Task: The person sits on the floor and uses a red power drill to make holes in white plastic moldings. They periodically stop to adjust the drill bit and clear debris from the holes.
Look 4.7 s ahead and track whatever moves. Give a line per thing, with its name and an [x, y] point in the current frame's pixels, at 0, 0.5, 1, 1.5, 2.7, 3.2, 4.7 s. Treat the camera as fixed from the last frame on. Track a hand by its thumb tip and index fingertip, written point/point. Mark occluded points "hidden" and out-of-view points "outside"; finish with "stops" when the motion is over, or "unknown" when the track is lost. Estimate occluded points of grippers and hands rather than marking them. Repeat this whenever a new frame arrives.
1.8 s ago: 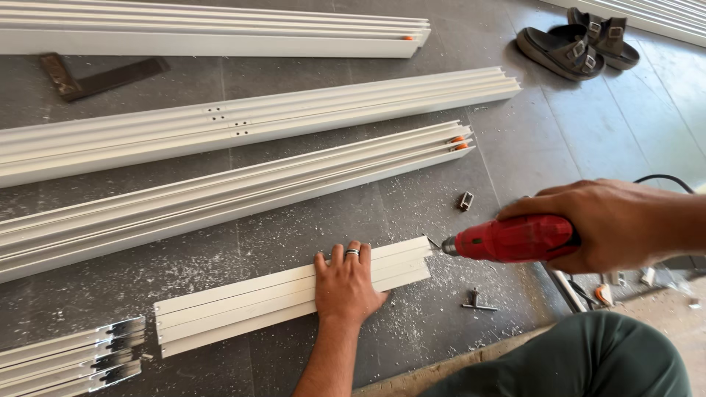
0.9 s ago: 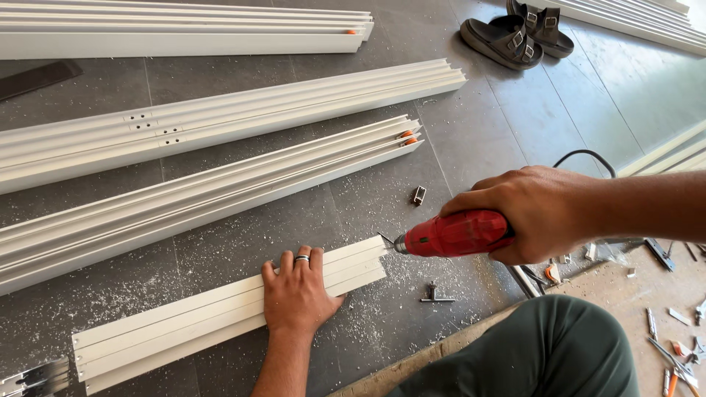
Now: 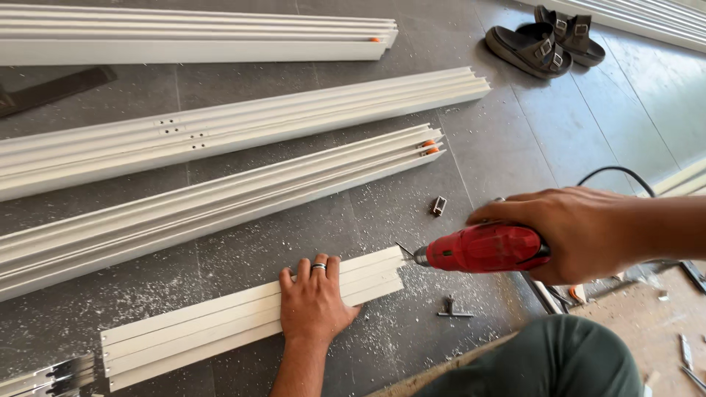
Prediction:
red power drill: [489, 248] [485, 245] [493, 258] [497, 258] [486, 255] [544, 235] [508, 216]
thin metal drill bit: [407, 258] [409, 260] [405, 259] [409, 259] [420, 266] [453, 252] hidden
right hand: [519, 271]/[461, 224] [512, 273]/[464, 219] [540, 281]/[472, 238] [546, 276]/[469, 236] [532, 279]/[465, 236] [550, 263]/[533, 205] [502, 247]/[499, 211]

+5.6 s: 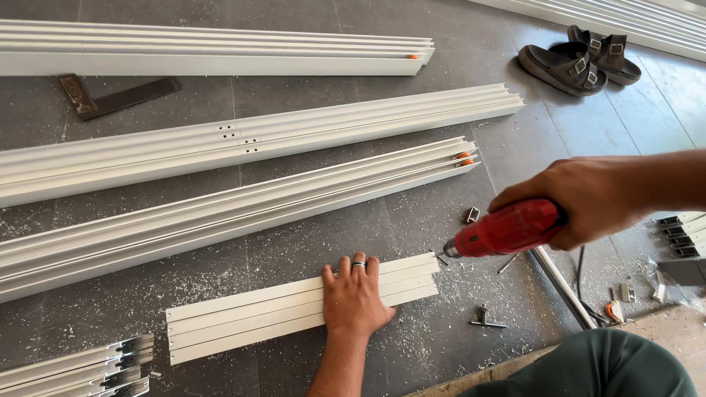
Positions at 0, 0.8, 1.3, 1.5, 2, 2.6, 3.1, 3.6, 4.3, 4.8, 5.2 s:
red power drill: [511, 229] [518, 236] [521, 244] [522, 247] [520, 246] [523, 245] [588, 273] [450, 386] outside outside outside
T-shaped chuck key: [485, 321] [485, 321] [485, 321] [485, 321] [485, 321] [485, 321] [485, 321] [485, 321] [470, 322] [453, 305] [438, 325]
thin metal drill bit: [438, 254] [438, 254] [440, 255] [442, 256] [442, 255] [446, 254] [490, 205] [394, 299] [388, 293] [400, 292] [399, 301]
left hand: [392, 316]/[368, 261] [389, 314]/[368, 261] [390, 316]/[369, 262] [390, 316]/[369, 262] [388, 314]/[368, 260] [388, 311]/[365, 255] [411, 320]/[373, 246] [424, 316]/[425, 333] [412, 324]/[414, 330] [423, 333]/[427, 336] [425, 346]/[425, 338]
right hand: [553, 250]/[482, 214] [555, 258]/[487, 218] [568, 260]/[493, 223] [565, 261]/[493, 226] [581, 251]/[487, 228] [568, 254]/[491, 228] [606, 305]/[583, 237] outside/[467, 390] [471, 335]/[470, 298] [458, 294]/[451, 293] [437, 313]/[424, 308]

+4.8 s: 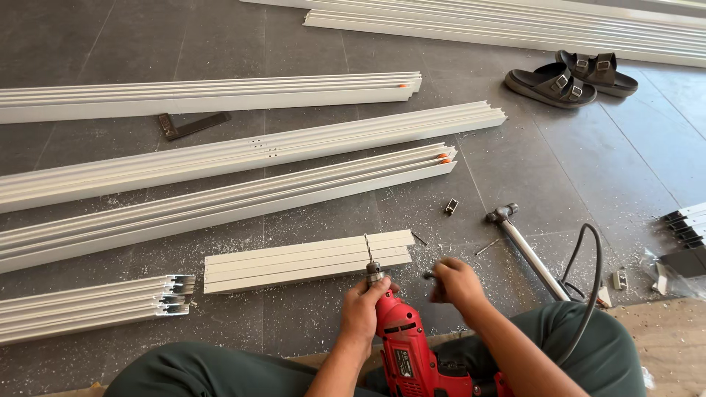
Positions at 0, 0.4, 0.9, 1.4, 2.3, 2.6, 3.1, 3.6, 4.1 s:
T-shaped chuck key: [432, 276] [398, 274] [384, 270] [389, 271] [396, 274] [367, 293] [313, 328] stops
thin metal drill bit: [368, 248] [365, 258] [361, 264] [368, 252] [383, 250] [375, 252] [380, 249] [373, 256] [381, 247]
left hand: [385, 279]/[394, 287] [386, 288]/[390, 286] [384, 289]/[390, 289] [372, 281]/[391, 278] [385, 280]/[391, 280] [382, 281]/[386, 282] [383, 280]/[399, 278] [397, 287]/[375, 286] [398, 284]/[381, 285]
right hand: [436, 267]/[434, 268] [398, 265]/[391, 264] [388, 272]/[384, 265] [366, 260]/[383, 276] [398, 261]/[395, 255] [395, 268]/[388, 263] [383, 265]/[374, 275] [371, 273]/[375, 277] [385, 251]/[379, 255]

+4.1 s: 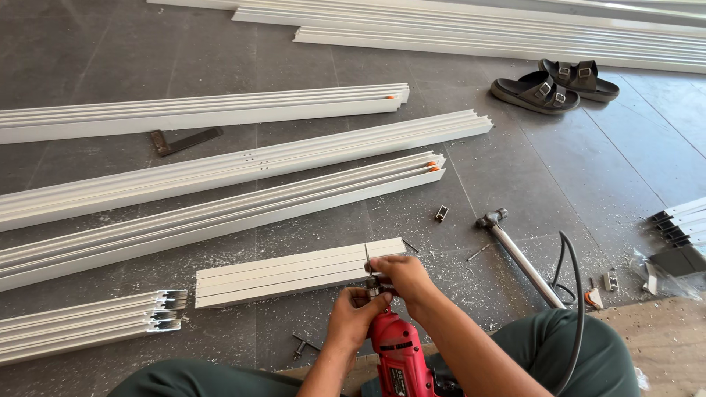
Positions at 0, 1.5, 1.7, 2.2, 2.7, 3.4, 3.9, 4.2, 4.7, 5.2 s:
red power drill: [399, 355] [396, 349] [396, 349] [402, 352] [401, 353] [398, 352] [397, 353] [403, 356] [397, 337] [404, 353]
T-shaped chuck key: [303, 344] [303, 344] [303, 344] [303, 344] [303, 344] [303, 344] [303, 344] [303, 344] [351, 294] [401, 240]
thin metal drill bit: [367, 257] [457, 236] stops
thin metal drill bit: [478, 253] [449, 255] [446, 257] [395, 233] [376, 247] [372, 249] [371, 251] [368, 253] [365, 256] [375, 254]
left hand: [388, 294]/[371, 294] [381, 291]/[380, 293] [381, 291]/[380, 294] [384, 290]/[389, 291] [382, 291]/[387, 290] [381, 288]/[378, 280] [378, 287]/[376, 280] [380, 290]/[377, 277] [378, 286]/[374, 284] [383, 285]/[387, 277]
right hand: [374, 260]/[369, 264] [449, 258]/[462, 260] [450, 253]/[469, 269] [401, 238]/[400, 223] [377, 249]/[371, 232] [376, 256]/[367, 240] [376, 257]/[368, 242] [346, 262]/[343, 240] [286, 335]/[292, 337] [402, 246]/[402, 234]

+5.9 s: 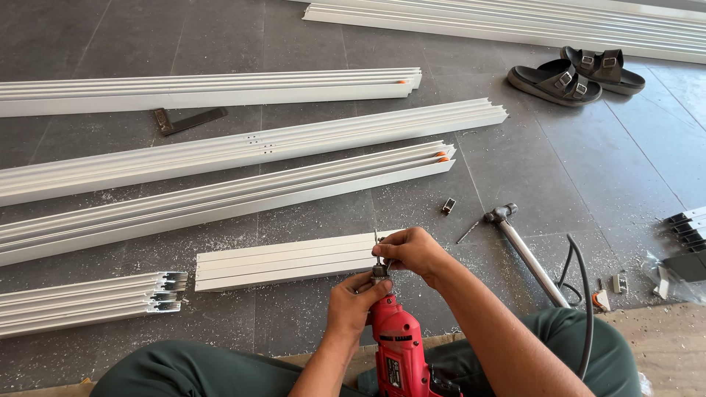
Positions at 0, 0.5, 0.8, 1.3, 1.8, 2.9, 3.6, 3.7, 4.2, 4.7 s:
red power drill: [399, 347] [399, 347] [400, 345] [397, 346] [395, 346] [392, 369] [392, 350] [392, 351] [388, 351] [389, 360]
T-shaped chuck key: [382, 251] [383, 256] [389, 249] [388, 264] [387, 268] [375, 272] [379, 275] [377, 275] [366, 277] [367, 273]
thin metal drill bit: [376, 241] [376, 247] [376, 249] [370, 251] [367, 251] [352, 258] [359, 256] [358, 257] [349, 258] [342, 258]
left hand: [387, 284]/[382, 275] [390, 284]/[382, 278] [382, 280]/[379, 272] [370, 280]/[384, 271] [367, 281]/[384, 280] [351, 274]/[364, 274] [354, 274]/[376, 277] [353, 273]/[375, 275] [348, 274]/[369, 280] [343, 272]/[364, 280]
right hand: [375, 250]/[378, 252] [376, 256]/[379, 256] [389, 241]/[385, 240] [401, 268]/[394, 260] [401, 267]/[385, 265] [374, 277]/[379, 279] [385, 277]/[378, 268] [385, 280]/[376, 269] [381, 287]/[365, 271] [363, 279]/[362, 280]

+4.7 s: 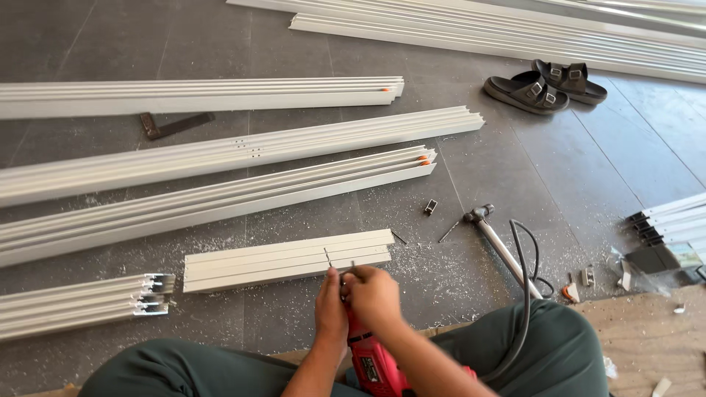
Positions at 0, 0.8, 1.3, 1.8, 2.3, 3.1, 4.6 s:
red power drill: [374, 356] [376, 350] [374, 373] [375, 349] [377, 347] [376, 358] [375, 354]
left hand: [329, 272]/[349, 280] [333, 276]/[353, 279] [326, 284]/[347, 280] [334, 275]/[350, 280] [331, 272]/[352, 276] [328, 276]/[348, 269] [311, 274]/[354, 272]
right hand: [349, 278]/[348, 279] [361, 281]/[345, 271] [346, 285]/[351, 284] [366, 279]/[360, 273] [355, 281]/[346, 274] [341, 284]/[345, 271] [337, 292]/[337, 278]

